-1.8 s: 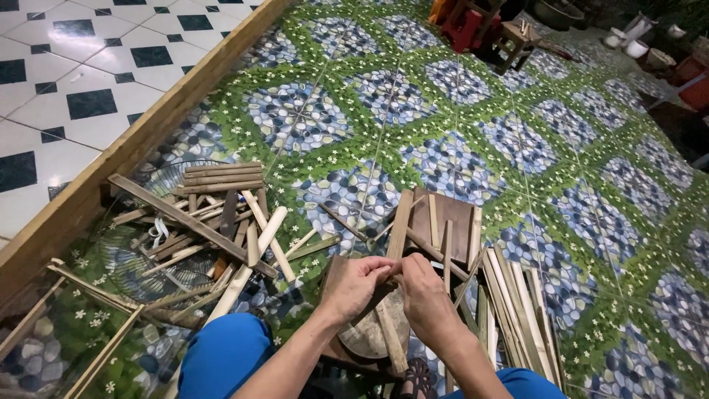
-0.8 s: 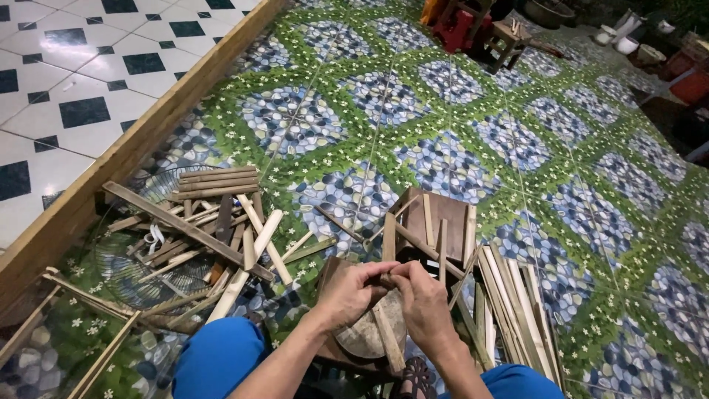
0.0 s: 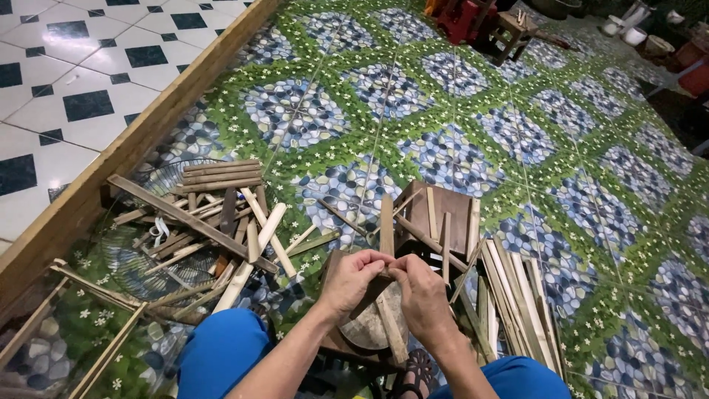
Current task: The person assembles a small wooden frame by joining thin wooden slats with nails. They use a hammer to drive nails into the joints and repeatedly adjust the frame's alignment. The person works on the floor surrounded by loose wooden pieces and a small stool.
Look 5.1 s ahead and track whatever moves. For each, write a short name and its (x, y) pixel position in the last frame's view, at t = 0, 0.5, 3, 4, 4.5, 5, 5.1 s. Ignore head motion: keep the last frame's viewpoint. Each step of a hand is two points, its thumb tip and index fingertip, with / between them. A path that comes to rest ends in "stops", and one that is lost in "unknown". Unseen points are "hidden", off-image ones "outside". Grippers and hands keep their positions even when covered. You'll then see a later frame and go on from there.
claw hammer with yellow and black handle: hidden hidden (474, 339) (413, 255) (442, 272) (397, 260) (395, 260)
left hand: (384, 264)/(395, 261) (388, 267)/(394, 268) (381, 278)/(380, 279) (383, 283)/(382, 271) (376, 273)/(383, 272) stops
right hand: (393, 270)/(394, 277) (393, 273)/(393, 277) (440, 318)/(443, 322) (391, 243)/(393, 246) (424, 269)/(421, 266) (372, 264)/(374, 270) (376, 266)/(377, 267)

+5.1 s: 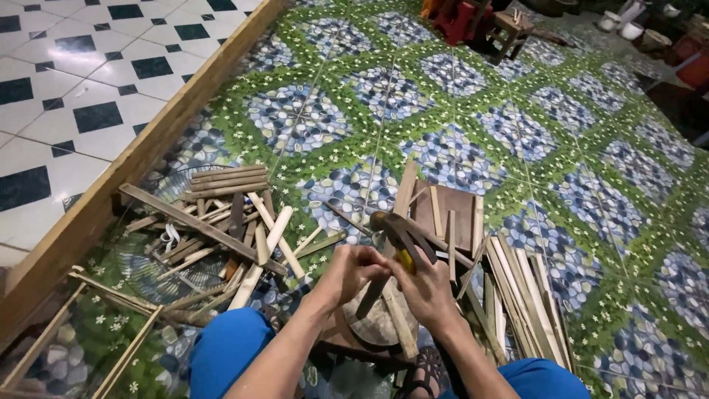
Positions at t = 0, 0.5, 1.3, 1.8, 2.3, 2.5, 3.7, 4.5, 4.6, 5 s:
claw hammer with yellow and black handle: (407, 257) (404, 254) (403, 253) (406, 252) (408, 252) (439, 256) (455, 254) (437, 269) (434, 267) (436, 274)
partly assembled wooden slat frame: (388, 246) (386, 250) (387, 251) (388, 247) (388, 246) (389, 248) (392, 236) (397, 230) stops
right hand: (388, 263)/(389, 264) (391, 262)/(393, 274) (386, 260)/(390, 270) (391, 260)/(389, 274) (389, 261)/(388, 268) (425, 260)/(417, 242) (440, 266)/(425, 255) (425, 269)/(415, 265) (419, 270)/(431, 259) (437, 284)/(437, 266)

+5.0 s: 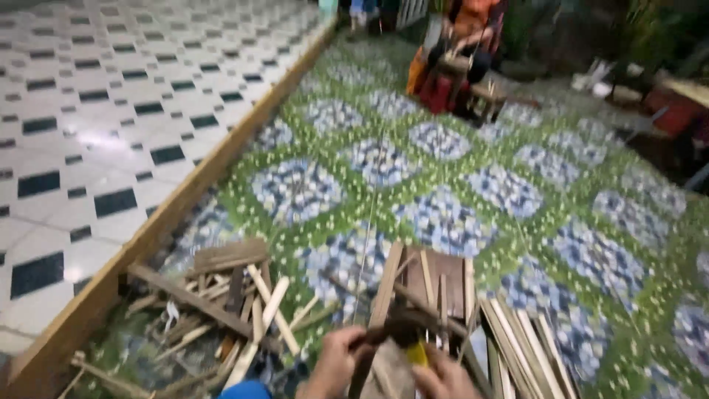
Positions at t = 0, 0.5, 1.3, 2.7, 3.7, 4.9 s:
claw hammer with yellow and black handle: (417, 350) (431, 362) (408, 325) (400, 324) (402, 325) (426, 343)
partly assembled wooden slat frame: (380, 308) (386, 314) (382, 318) (373, 318) (376, 315) (364, 312)
left hand: (377, 347)/(378, 339) (364, 346)/(370, 346) (363, 365)/(365, 337) (380, 364)/(386, 352) (375, 340)/(378, 348) (367, 333)/(371, 345)
right hand: (416, 362)/(418, 341) (415, 371)/(420, 367) (381, 329)/(399, 324) (380, 335)/(389, 329) (382, 329)/(385, 335) (418, 359)/(415, 340)

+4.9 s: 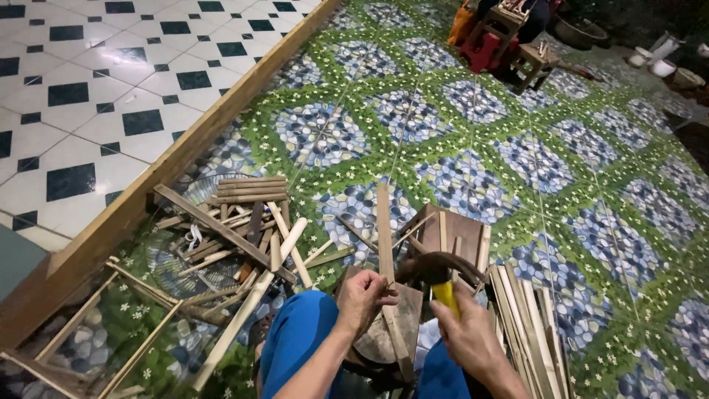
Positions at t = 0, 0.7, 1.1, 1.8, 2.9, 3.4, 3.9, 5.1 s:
claw hammer with yellow and black handle: (443, 293) (452, 292) (453, 297) (453, 299) (402, 282) (406, 276) stops
partly assembled wooden slat frame: (385, 257) (387, 255) (387, 257) (389, 254) (385, 270) stops
right hand: (434, 305)/(432, 289) (438, 307)/(441, 275) (436, 308)/(437, 294) (438, 315)/(432, 305) (389, 289)/(392, 301) (397, 286)/(401, 294) (399, 282)/(403, 292) (397, 281)/(395, 286)

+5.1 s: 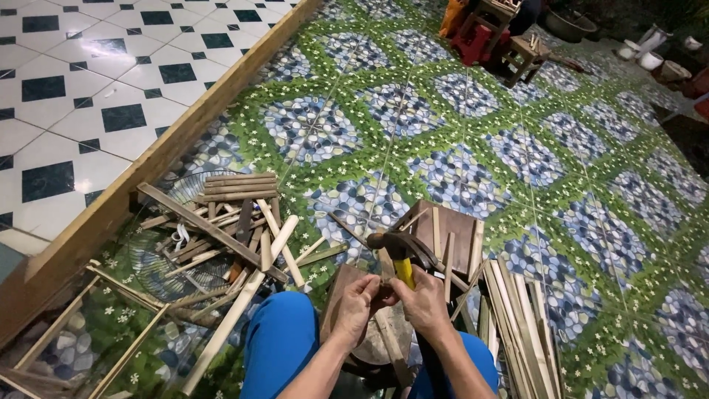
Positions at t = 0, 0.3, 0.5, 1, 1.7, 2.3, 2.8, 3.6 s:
claw hammer with yellow and black handle: (403, 269) (397, 269) (392, 269) (398, 275) (433, 303) (451, 295) (429, 298) (446, 296)
partly assembled wooden slat frame: (385, 268) (382, 266) (379, 268) (385, 264) (387, 248) stops
left hand: (380, 277)/(388, 287) (377, 274)/(383, 265) (375, 270)/(380, 267) (392, 272)/(390, 280) (392, 266)/(389, 279) (392, 265)/(400, 272) (390, 265)/(389, 274) (387, 264)/(389, 272)
right hand: (392, 279)/(390, 285) (388, 280)/(384, 279) (386, 283)/(384, 288) (391, 283)/(388, 284) (422, 311)/(424, 305) (437, 310)/(432, 295) (419, 306)/(417, 305) (431, 303)/(424, 296)

